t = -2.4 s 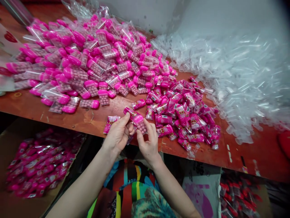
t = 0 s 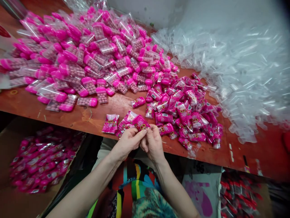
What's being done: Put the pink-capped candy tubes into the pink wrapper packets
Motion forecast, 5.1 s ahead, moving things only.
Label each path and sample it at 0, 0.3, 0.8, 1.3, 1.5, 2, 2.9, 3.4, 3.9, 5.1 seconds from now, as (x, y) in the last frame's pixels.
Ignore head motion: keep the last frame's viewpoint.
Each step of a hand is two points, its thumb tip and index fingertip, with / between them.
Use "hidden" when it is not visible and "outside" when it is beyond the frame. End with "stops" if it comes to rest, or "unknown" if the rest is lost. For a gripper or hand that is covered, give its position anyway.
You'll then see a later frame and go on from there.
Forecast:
pink-capped candy tube: (143, 88) (143, 88) (143, 88) (143, 88) (143, 88) (143, 88) (136, 86) (137, 105) (142, 120) (140, 124)
pink wrapper packet: hidden hidden (130, 118) (129, 115) (130, 112) (131, 117) (118, 104) (112, 104) (124, 114) (134, 116)
left hand: (148, 130)/(141, 141) (147, 132)/(142, 145) (129, 123)/(133, 128) (133, 126)/(133, 129) (135, 122)/(132, 123) (134, 118)/(131, 125) (121, 105)/(116, 115) (116, 106)/(110, 111) (127, 113)/(123, 120) (140, 122)/(141, 129)
right hand: (148, 130)/(147, 130) (147, 130)/(146, 127) (181, 115)/(180, 106) (135, 113)/(135, 115) (137, 114)/(139, 118) (137, 119)/(136, 122) (130, 87)/(132, 83) (136, 106)/(133, 110) (142, 122)/(141, 115) (141, 130)/(142, 116)

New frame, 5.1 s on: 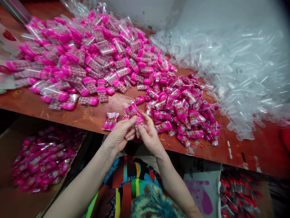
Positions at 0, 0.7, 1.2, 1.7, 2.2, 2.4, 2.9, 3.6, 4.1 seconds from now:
pink wrapper packet: (133, 112) (139, 118) (176, 103) hidden hidden hidden hidden hidden hidden
pink-capped candy tube: (143, 87) (143, 87) (143, 87) (143, 87) (143, 87) (143, 87) (140, 88) (137, 89) (132, 102)
pink wrapper packet: hidden hidden (126, 123) (126, 121) (128, 117) (127, 116) (114, 101) (113, 96) (113, 96)
left hand: (139, 118)/(139, 125) (144, 124)/(142, 133) (141, 126)/(144, 130) (129, 126)/(131, 129) (134, 120)/(133, 122) (134, 116)/(131, 120) (119, 102)/(113, 110) (117, 98)/(111, 104) (115, 97)/(110, 101)
right hand: (139, 126)/(141, 114) (142, 127)/(142, 120) (171, 114)/(166, 113) (135, 120)/(135, 123) (138, 119)/(140, 119) (136, 116)/(138, 115) (132, 90)/(132, 91) (132, 91)/(136, 88) (130, 104)/(133, 97)

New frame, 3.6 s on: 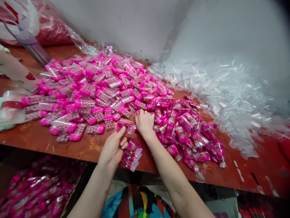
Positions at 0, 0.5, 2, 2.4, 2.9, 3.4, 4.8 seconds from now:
pink-capped candy tube: (142, 113) (141, 130) (144, 145) (147, 146) (146, 141) (146, 144) hidden
pink wrapper packet: (126, 128) (125, 127) (137, 136) (140, 136) (140, 136) (144, 138) (148, 141)
left hand: (129, 128)/(122, 133) (126, 127)/(122, 131) (144, 138)/(142, 147) (144, 136)/(146, 148) (148, 140)/(146, 150) (150, 145)/(151, 153) (150, 146)/(151, 154)
right hand: (138, 116)/(141, 113) (141, 133)/(141, 124) (148, 143)/(147, 133) (151, 144)/(149, 134) (148, 147)/(148, 135) (151, 146)/(149, 136) (153, 147)/(151, 138)

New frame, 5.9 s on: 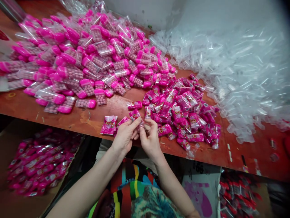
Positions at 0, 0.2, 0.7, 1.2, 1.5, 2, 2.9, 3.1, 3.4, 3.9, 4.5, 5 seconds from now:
pink-capped candy tube: hidden hidden hidden hidden hidden hidden (153, 78) (150, 91) (144, 117) (139, 120) (134, 121) (134, 122)
pink wrapper packet: hidden hidden (125, 125) (124, 125) (124, 124) (130, 119) (126, 107) (122, 105) (125, 108) (126, 109) (123, 109) (126, 114)
left hand: (142, 119)/(139, 126) (141, 122)/(142, 130) (148, 128)/(148, 135) (132, 135)/(134, 137) (132, 133)/(133, 135) (135, 120)/(133, 125) (129, 110)/(122, 117) (124, 108)/(120, 114) (127, 111)/(122, 116) (129, 112)/(124, 116) (129, 110)/(129, 118) (131, 116)/(131, 124)
right hand: (141, 128)/(145, 121) (143, 126)/(146, 122) (148, 125)/(149, 118) (132, 125)/(133, 124) (134, 122)/(133, 126) (137, 118)/(139, 116) (149, 79)/(149, 83) (147, 89)/(147, 91) (143, 118)/(142, 121) (137, 122)/(138, 124) (133, 124)/(132, 124) unknown

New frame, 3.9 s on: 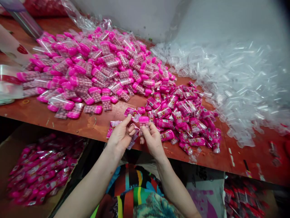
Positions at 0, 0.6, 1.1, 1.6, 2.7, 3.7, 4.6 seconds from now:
pink wrapper packet: (132, 114) (130, 114) (132, 118) (141, 119) (189, 108) hidden hidden
pink wrapper packet: hidden hidden hidden hidden hidden (135, 121) (133, 111)
left hand: (134, 116)/(130, 120) (135, 115)/(134, 122) (137, 120)/(135, 128) (147, 128)/(143, 134) (133, 122)/(134, 120) (139, 124)/(133, 132) (135, 112)/(131, 118)

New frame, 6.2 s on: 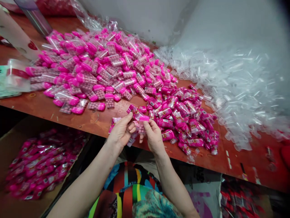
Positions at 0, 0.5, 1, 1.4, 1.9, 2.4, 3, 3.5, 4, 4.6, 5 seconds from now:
pink wrapper packet: (134, 111) (138, 116) (135, 112) (139, 118) (187, 104) hidden hidden hidden hidden hidden hidden
pink-capped candy tube: hidden hidden hidden hidden hidden (152, 92) (152, 113) hidden hidden (150, 127) (149, 131)
pink wrapper packet: hidden hidden hidden (130, 122) (130, 122) (129, 123) (131, 123) (142, 124) (141, 125) (140, 124) (139, 121)
left hand: (134, 112)/(130, 119) (143, 120)/(140, 127) (141, 118)/(141, 125) (145, 124)/(142, 134) (140, 126)/(143, 124) (130, 130)/(136, 123) (138, 131)/(141, 126) (142, 137)/(144, 129) (141, 127)/(137, 134) (141, 124)/(137, 130) (140, 121)/(137, 127)
right hand: (144, 122)/(143, 123) (142, 125)/(141, 128) (146, 126)/(143, 118) (146, 126)/(144, 119) (177, 112)/(190, 104) (141, 92)/(148, 92) (150, 114)/(149, 105) (146, 127)/(145, 129) (143, 129)/(142, 130) (152, 122)/(147, 121) (152, 130)/(154, 122)

